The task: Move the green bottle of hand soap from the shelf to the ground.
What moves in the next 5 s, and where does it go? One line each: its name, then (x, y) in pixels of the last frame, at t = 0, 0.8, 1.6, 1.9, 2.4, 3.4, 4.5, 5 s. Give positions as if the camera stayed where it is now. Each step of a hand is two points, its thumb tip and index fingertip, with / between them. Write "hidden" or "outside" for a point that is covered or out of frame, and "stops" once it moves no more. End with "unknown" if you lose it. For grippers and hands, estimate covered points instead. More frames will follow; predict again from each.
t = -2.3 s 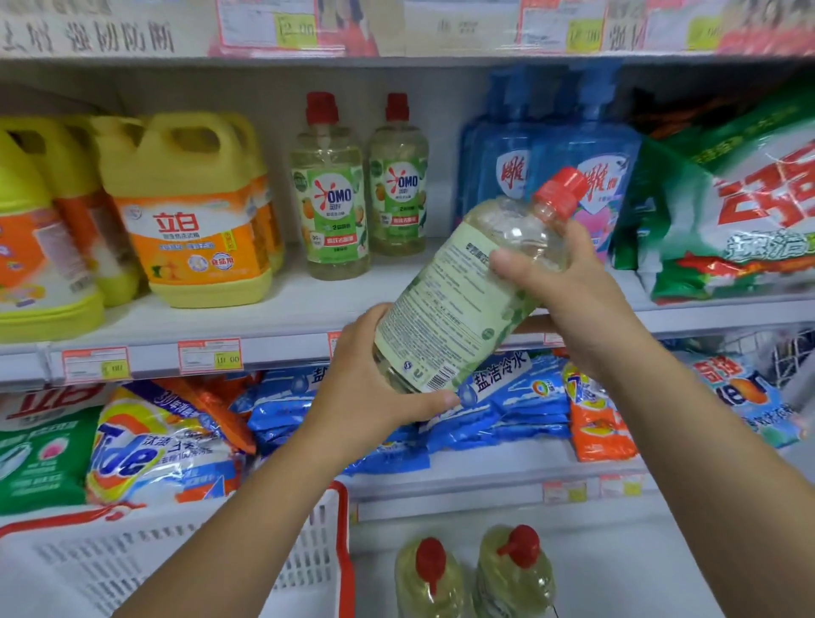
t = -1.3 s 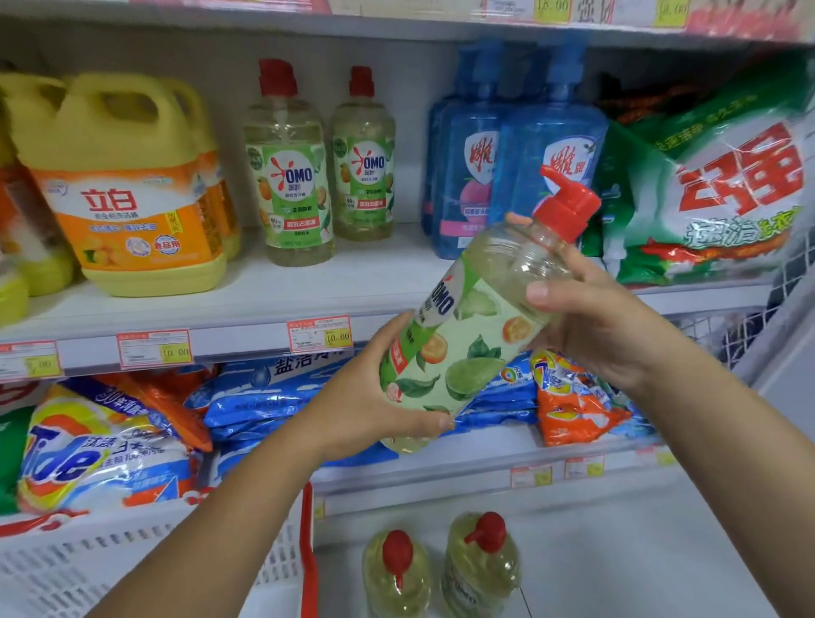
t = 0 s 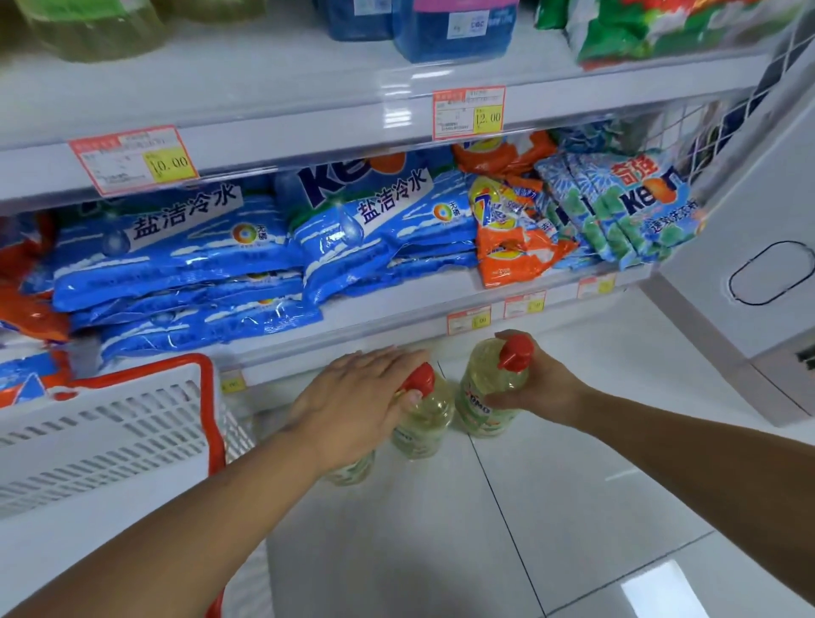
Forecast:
green OMO soap bottle with red pump: (492, 382) hidden hidden hidden (461, 396) stops
green OMO soap bottle with red pump: (89, 23) (89, 23) outside outside outside (272, 70) (277, 153) (375, 484)
left hand: (416, 389)/(424, 344) (90, 139)/(51, 88) (80, 134)/(50, 89) (27, 107)/outside (76, 281)/(106, 111) (244, 264)/(175, 73) (259, 337)/(162, 147) (267, 524)/(273, 437)
right hand: (484, 403)/(493, 337) outside outside outside unknown

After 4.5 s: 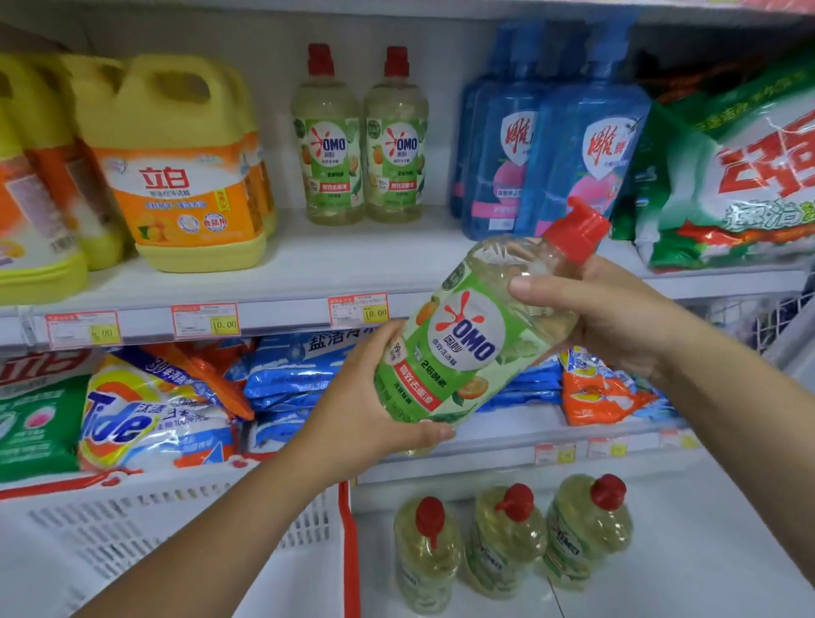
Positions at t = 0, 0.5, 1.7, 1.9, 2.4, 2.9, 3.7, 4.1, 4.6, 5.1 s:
green OMO soap bottle with red pump: (481, 329) (495, 589) hidden hidden hidden hidden hidden hidden hidden hidden
green OMO soap bottle with red pump: (395, 143) (395, 143) (395, 143) (391, 137) (390, 152) (414, 149) (463, 241) (437, 259) (433, 262) (458, 239)
left hand: (459, 437)/(426, 322) (390, 615)/(393, 532) (377, 290)/(356, 279) (377, 290)/(358, 278) (376, 293)/(355, 278) (406, 297)/(358, 205) (445, 363)/(403, 253) (425, 360)/(393, 278) (425, 376)/(420, 318) (435, 371)/(426, 278)
right hand: (507, 309)/(480, 267) outside/(475, 534) (409, 174)/(431, 157) (372, 169)/(412, 137) (367, 195)/(404, 169) (379, 234)/(435, 165) (462, 207)/(502, 173) (456, 231)/(488, 171) (472, 222)/(487, 175) (497, 218)/(484, 182)

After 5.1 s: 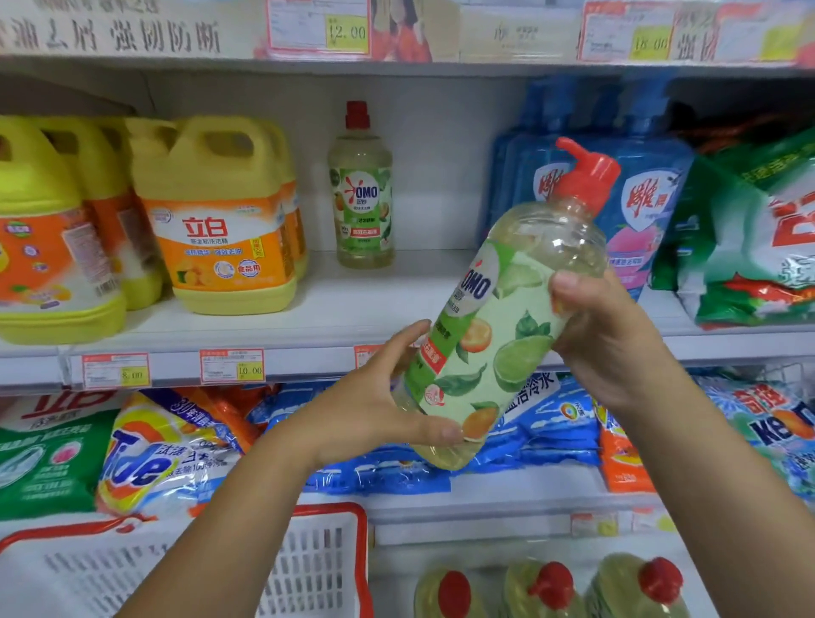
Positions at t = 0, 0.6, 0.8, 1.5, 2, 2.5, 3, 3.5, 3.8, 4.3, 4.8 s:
green OMO soap bottle with red pump: (503, 319) (469, 298) (458, 286) (426, 220) (425, 200) (423, 188) (423, 176) stops
green OMO soap bottle with red pump: (362, 192) (362, 192) (362, 192) (362, 192) (362, 192) (362, 192) (360, 190) (356, 192) (375, 206) (399, 214) (431, 285)
left hand: (468, 441)/(457, 334) (471, 418)/(412, 316) (456, 403)/(383, 298) (359, 330)/(352, 315) (344, 305)/(334, 311) (344, 314)/(332, 315) (341, 313)/(331, 314) (343, 314)/(332, 316) (343, 315)/(330, 316) (367, 315)/(324, 256) (401, 428)/(386, 351)
right hand: (540, 284)/(520, 238) (467, 298)/(475, 272) (432, 320)/(449, 284) (416, 239)/(466, 198) (417, 239)/(454, 199) (420, 239)/(440, 208) (351, 232)/(380, 197) (334, 224)/(370, 190) (353, 232)/(401, 185) (375, 271)/(410, 208) (404, 339)/(432, 269)

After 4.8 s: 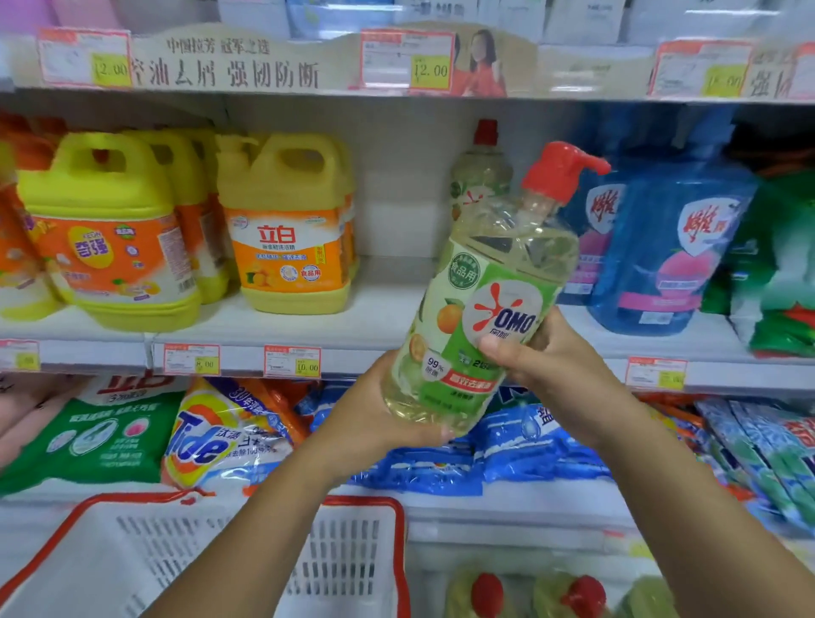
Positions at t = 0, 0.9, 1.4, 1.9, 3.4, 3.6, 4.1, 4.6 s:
green OMO soap bottle with red pump: (490, 303) (572, 319) (555, 326) (569, 356) (388, 238) (395, 233) (403, 215) (407, 208)
left hand: (453, 434)/(440, 361) (544, 446)/(485, 318) (531, 431)/(502, 366) (538, 491)/(528, 392) (378, 341)/(360, 315) (380, 343)/(363, 321) stops
right hand: (466, 353)/(491, 288) (595, 273)/(611, 244) (558, 296)/(618, 221) (598, 302)/(565, 252) (397, 253)/(440, 203) (401, 252)/(443, 203) (404, 243)/(431, 216) (405, 231)/(438, 227)

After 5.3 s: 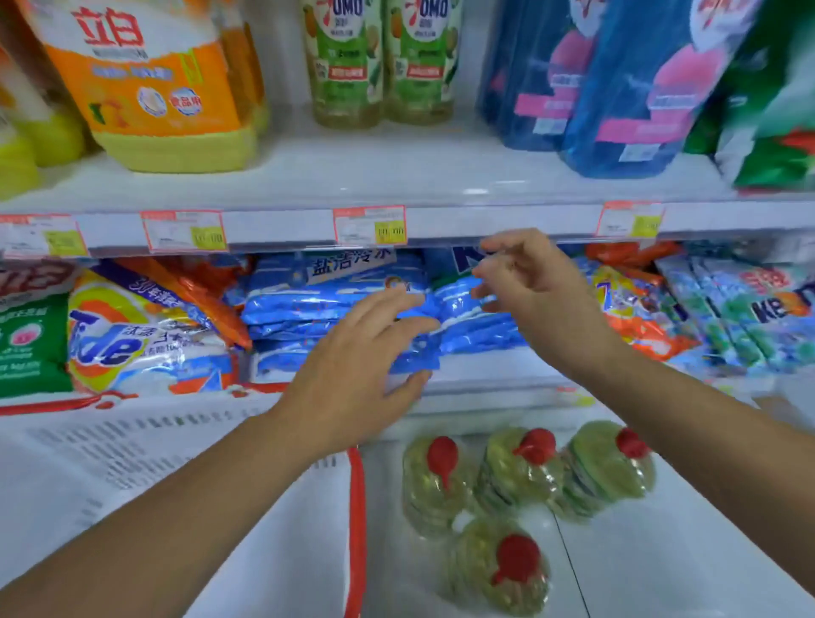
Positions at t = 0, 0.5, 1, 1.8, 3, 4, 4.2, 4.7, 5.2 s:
green OMO soap bottle with red pump: (437, 482) (428, 500) (421, 420) outside (331, 14) (339, 36) stops
green OMO soap bottle with red pump: (520, 471) (520, 471) (520, 471) hidden hidden (518, 468) (501, 458) (474, 275) outside
left hand: (423, 367)/(428, 326) (386, 469)/(384, 409) (438, 463)/(431, 351) (315, 204)/(271, 141) (300, 210)/(277, 166) (396, 464)/(398, 416) (423, 468)/(419, 399) (475, 389)/(444, 300) (360, 212)/(318, 152)
right hand: (480, 266)/(483, 250) (424, 468)/(430, 449) (454, 368)/(440, 341) (305, 38)/outside (337, 108)/(366, 94) (509, 507)/(522, 437) (498, 495)/(503, 408) (487, 341)/(480, 218) (425, 91)/outside

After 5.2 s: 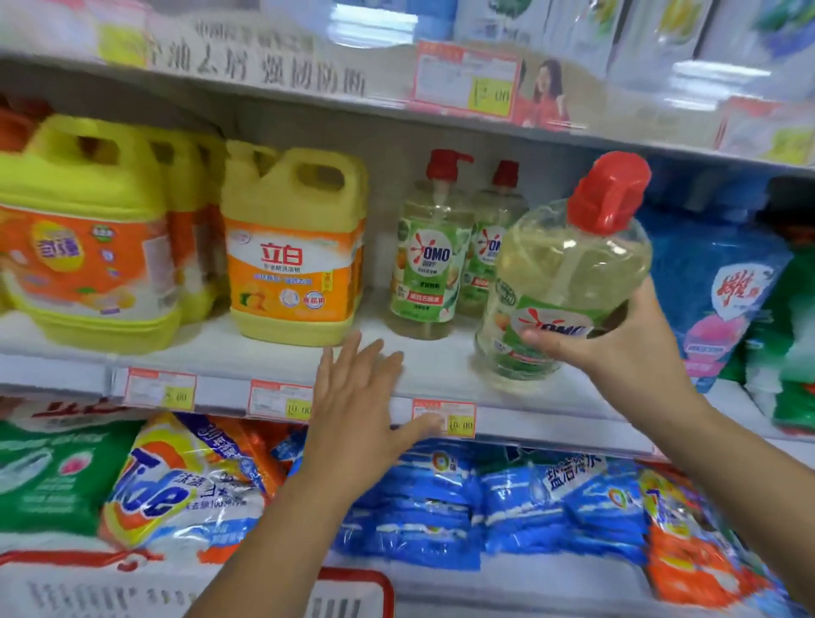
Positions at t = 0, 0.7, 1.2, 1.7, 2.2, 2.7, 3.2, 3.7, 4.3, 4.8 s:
green OMO soap bottle with red pump: outside outside outside outside outside (592, 533) (507, 280) (430, 269) (433, 264) (425, 343)
green OMO soap bottle with red pump: (560, 280) (509, 265) (494, 277) stops
left hand: (447, 414)/(407, 348) (429, 403)/(403, 370) (433, 413)/(412, 361) outside outside outside/(554, 523) (480, 390)/(431, 283) (409, 409)/(385, 367) (403, 408)/(383, 360) outside
right hand: (523, 343)/(573, 259) (500, 274)/(525, 257) (530, 289)/(549, 269) outside outside (603, 560)/(614, 437) (476, 334)/(539, 218) (408, 278)/(453, 218) (420, 260)/(454, 239) outside

